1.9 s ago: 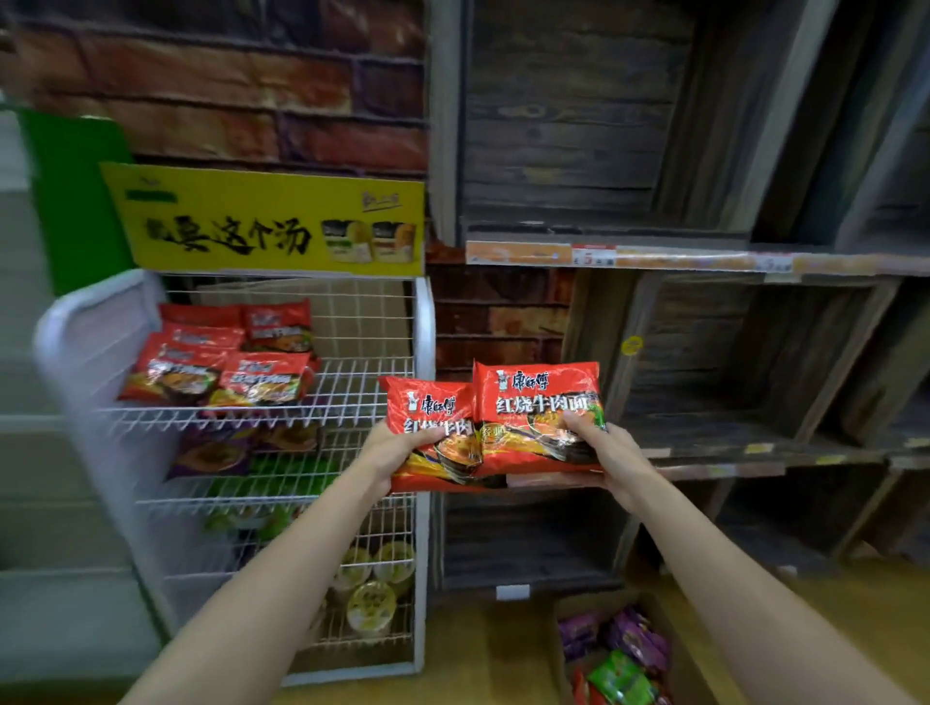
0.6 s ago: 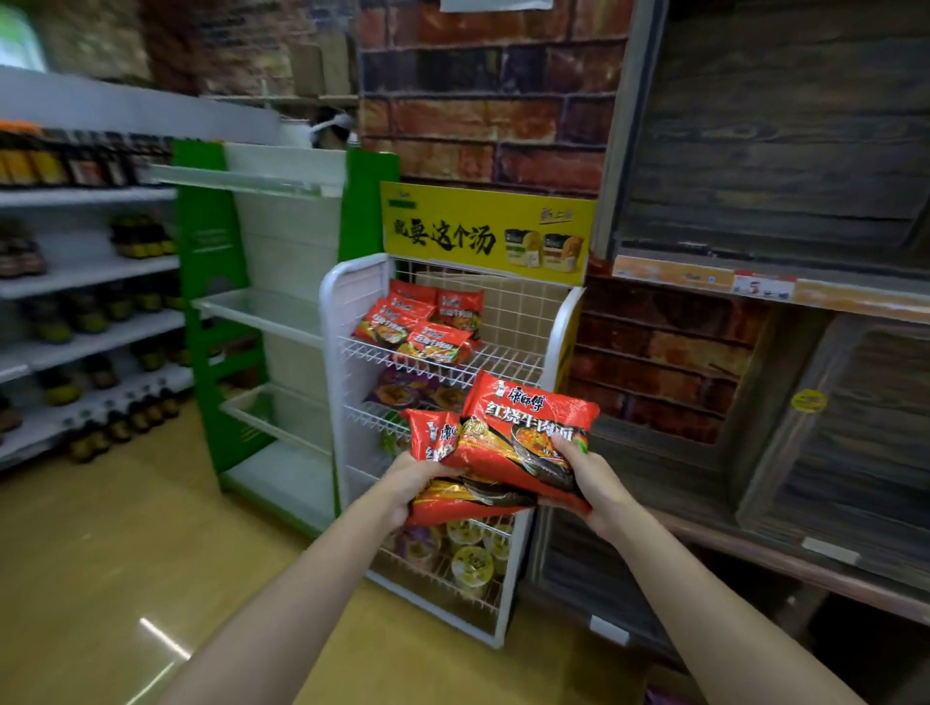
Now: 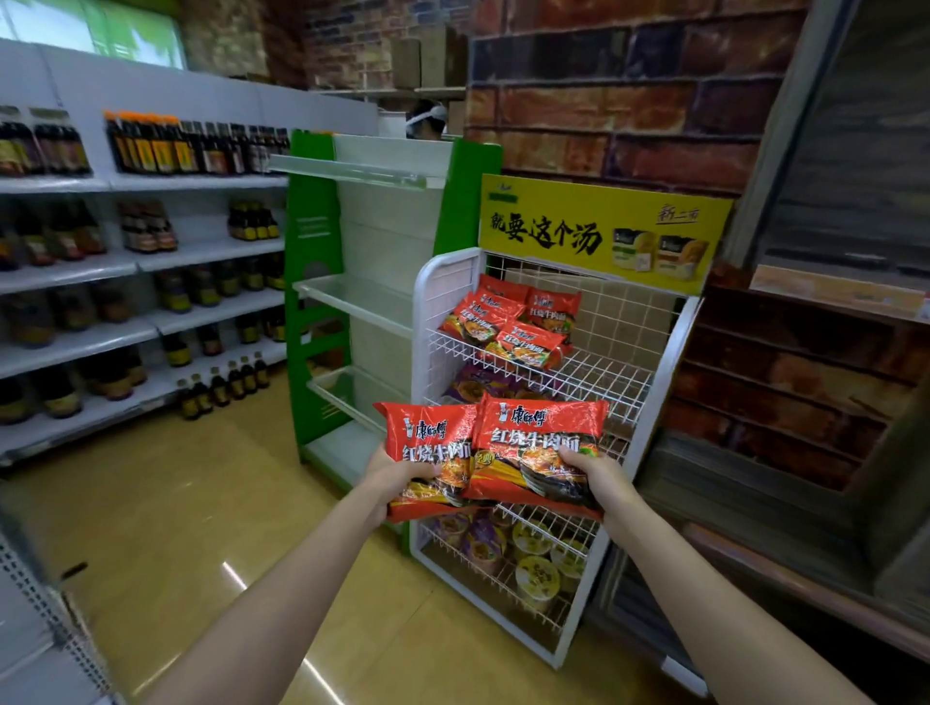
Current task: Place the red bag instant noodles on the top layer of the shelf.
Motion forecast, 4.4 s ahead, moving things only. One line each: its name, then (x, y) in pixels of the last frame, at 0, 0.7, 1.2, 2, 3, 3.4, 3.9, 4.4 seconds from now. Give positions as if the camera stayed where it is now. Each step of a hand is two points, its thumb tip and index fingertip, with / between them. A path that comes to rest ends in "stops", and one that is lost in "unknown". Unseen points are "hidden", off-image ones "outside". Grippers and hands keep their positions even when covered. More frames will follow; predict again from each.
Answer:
red instant noodle bag: (429, 458) (404, 435) (433, 411) (448, 360) (484, 365) (482, 357) (482, 357) hidden
red instant noodle bag: (538, 454) (477, 429) (498, 413) (519, 362) (536, 379) (530, 360) stops
left hand: (446, 473)/(422, 446) (391, 408)/(375, 398) (422, 379)/(411, 365) (450, 325)/(440, 314) (483, 316)/(483, 285) (546, 327)/(553, 323) (704, 440)/(716, 444) (905, 652)/(915, 657)
right hand: (548, 442)/(556, 455) (462, 402)/(469, 413) (487, 378)/(497, 396) (517, 324)/(528, 339) (514, 349)/(549, 351) (556, 352)/(575, 357) (701, 450)/(710, 448) (902, 690)/(919, 687)

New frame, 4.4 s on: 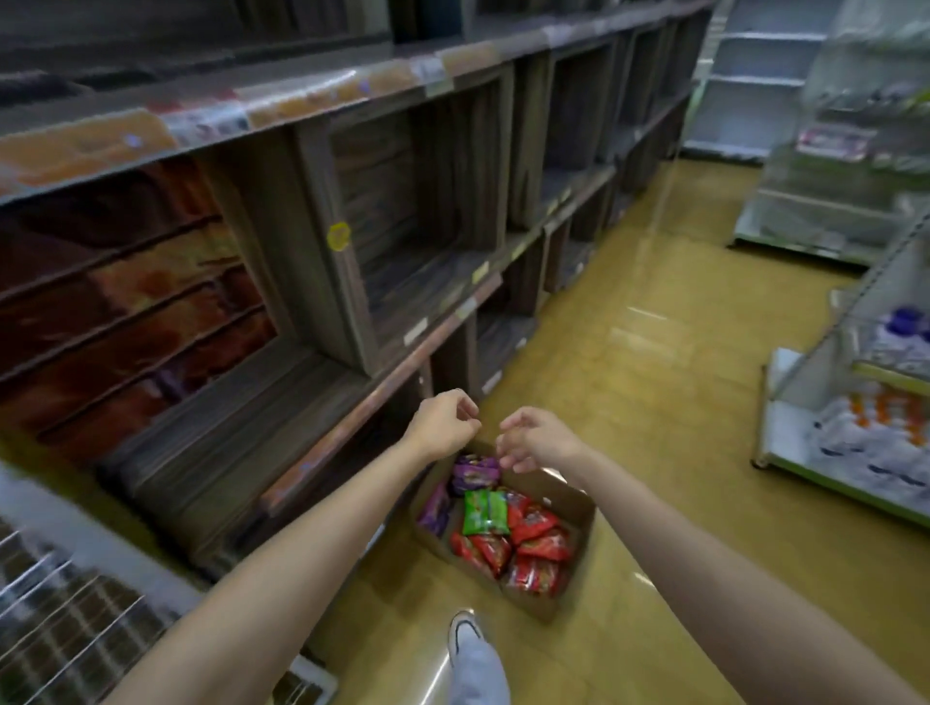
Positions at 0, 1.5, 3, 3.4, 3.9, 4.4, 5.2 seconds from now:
red instant noodle bag: hidden (546, 531) (534, 423) (503, 406) (511, 329) (560, 279) (570, 450)
red instant noodle bag: hidden (537, 514) (563, 460) (541, 448) (556, 369) (667, 290) (542, 400)
left hand: (478, 421)/(477, 415) (526, 543)/(513, 549) (510, 425)/(506, 428) (432, 426)/(471, 455) (448, 374)/(513, 408) (540, 277)/(427, 285) (569, 423)/(540, 422)
right hand: (504, 444)/(503, 431) (532, 543)/(535, 543) (560, 444)/(558, 440) (545, 431)/(538, 422) (602, 349)/(570, 337) (691, 219)/(678, 232) (536, 344)/(518, 369)

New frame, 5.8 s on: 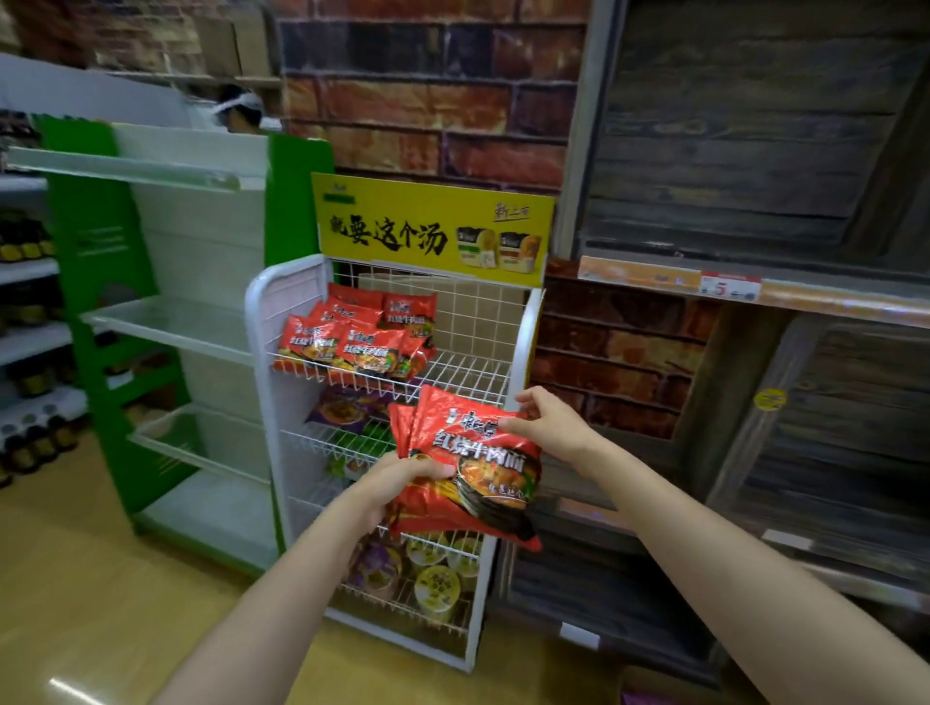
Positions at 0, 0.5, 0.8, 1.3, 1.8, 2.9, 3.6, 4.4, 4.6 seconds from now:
red instant noodle bag: (421, 480) (282, 443) (249, 434) (291, 352) (385, 330) (458, 312) (428, 296) hidden hidden
red instant noodle bag: (477, 465) (338, 419) (325, 398) (367, 334) (430, 314) (464, 349) (472, 348) stops
left hand: (461, 477)/(451, 460) (317, 414)/(322, 424) (274, 395)/(284, 417) (304, 360)/(294, 350) (390, 329)/(380, 328) (442, 328)/(450, 329) (466, 290)/(473, 286) (647, 423)/(659, 423) (708, 480)/(717, 480)
right hand: (490, 420)/(512, 395) (344, 420)/(364, 411) (329, 397)/(357, 376) (373, 335)/(386, 324) (433, 315)/(444, 314) (484, 341)/(487, 339) (472, 311)/(482, 312) (668, 432)/(676, 430) (730, 487)/(738, 485)

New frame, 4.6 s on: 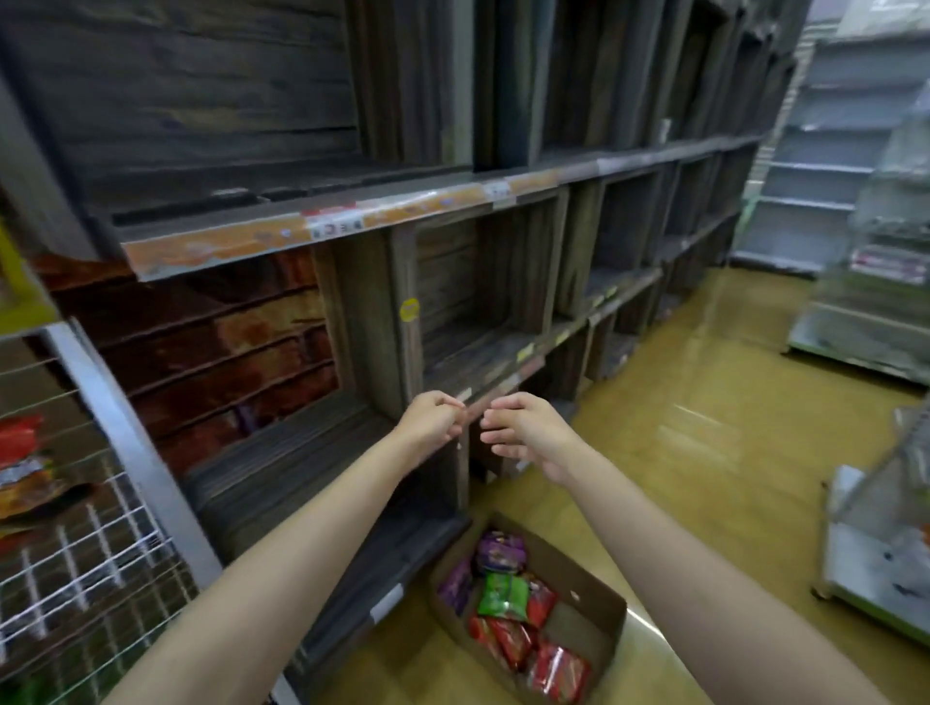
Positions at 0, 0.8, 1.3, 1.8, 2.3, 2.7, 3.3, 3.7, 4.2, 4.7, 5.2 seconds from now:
red instant noodle bag: (485, 640) (485, 640) (485, 640) (494, 643) (494, 643) (514, 596) (554, 457) (581, 356) (589, 282) (549, 283) (466, 309)
red instant noodle bag: (557, 673) (557, 673) (557, 673) (557, 673) (553, 665) (560, 600) (587, 460) (612, 369) (622, 321) (593, 302) (548, 295)
left hand: (458, 418)/(466, 413) (523, 454)/(524, 454) (515, 590)/(522, 579) (499, 630)/(484, 630) (507, 635)/(492, 636) (520, 589)/(512, 586) (570, 455)/(566, 451) (588, 351)/(594, 356) (597, 292)/(605, 308) (550, 294)/(561, 304) (472, 311)/(453, 305)
right hand: (487, 413)/(486, 406) (534, 438)/(537, 433) (537, 579)/(535, 578) (553, 657)/(559, 661) (546, 663)/(558, 673) (555, 591)/(562, 600) (586, 441)/(578, 447) (603, 354)/(603, 334) (630, 292)/(620, 304) (603, 276)/(584, 294) (558, 285)/(547, 294)

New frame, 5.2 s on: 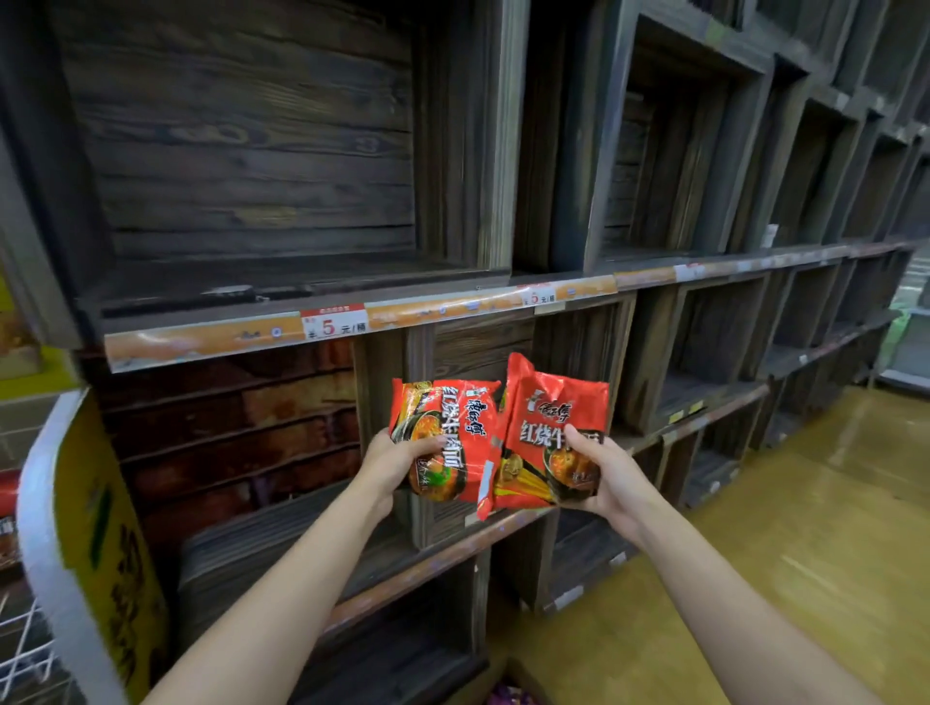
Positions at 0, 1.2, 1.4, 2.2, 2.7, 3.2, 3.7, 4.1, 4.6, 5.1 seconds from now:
red instant noodle bag: (448, 439) (505, 558) (576, 597) outside outside outside outside outside outside outside
red instant noodle bag: (549, 439) (613, 590) (746, 679) outside outside hidden outside outside outside outside
left hand: (451, 444)/(437, 430) (543, 529)/(549, 556) (659, 612)/(639, 617) outside outside outside outside outside outside outside
right hand: (559, 431)/(554, 434) (656, 558)/(661, 570) (765, 635)/(741, 623) outside outside outside outside outside outside outside

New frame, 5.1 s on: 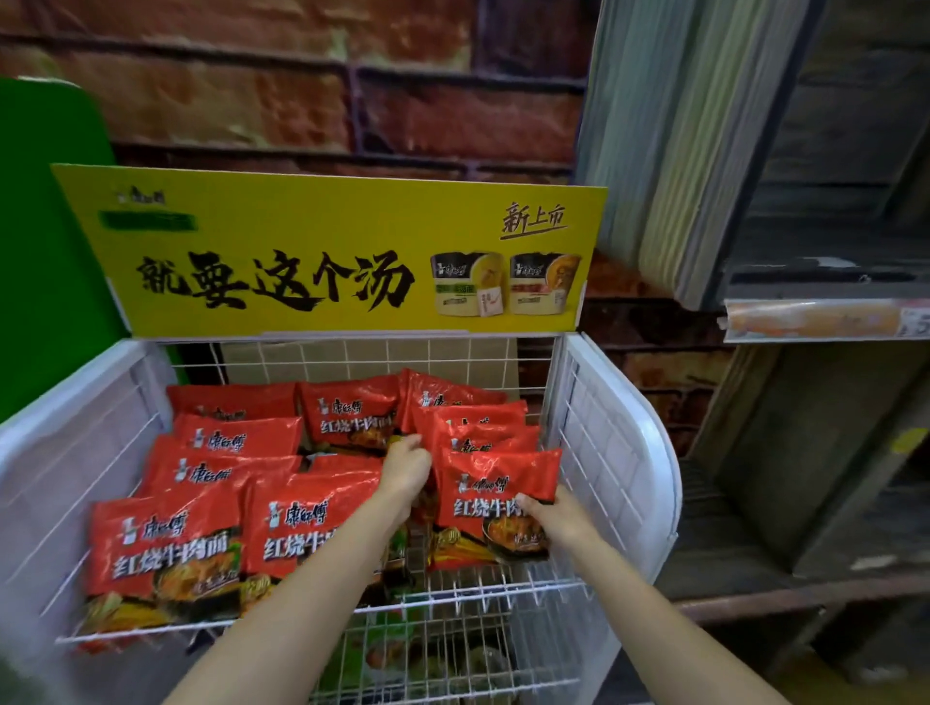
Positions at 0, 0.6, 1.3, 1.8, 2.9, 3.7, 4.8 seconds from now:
red instant noodle bag: (480, 443) (448, 447) (448, 447) hidden hidden hidden hidden
left hand: (430, 455)/(441, 447) (545, 384)/(560, 380) outside outside outside outside outside
right hand: (508, 494)/(519, 489) (558, 420)/(562, 411) outside outside outside outside outside

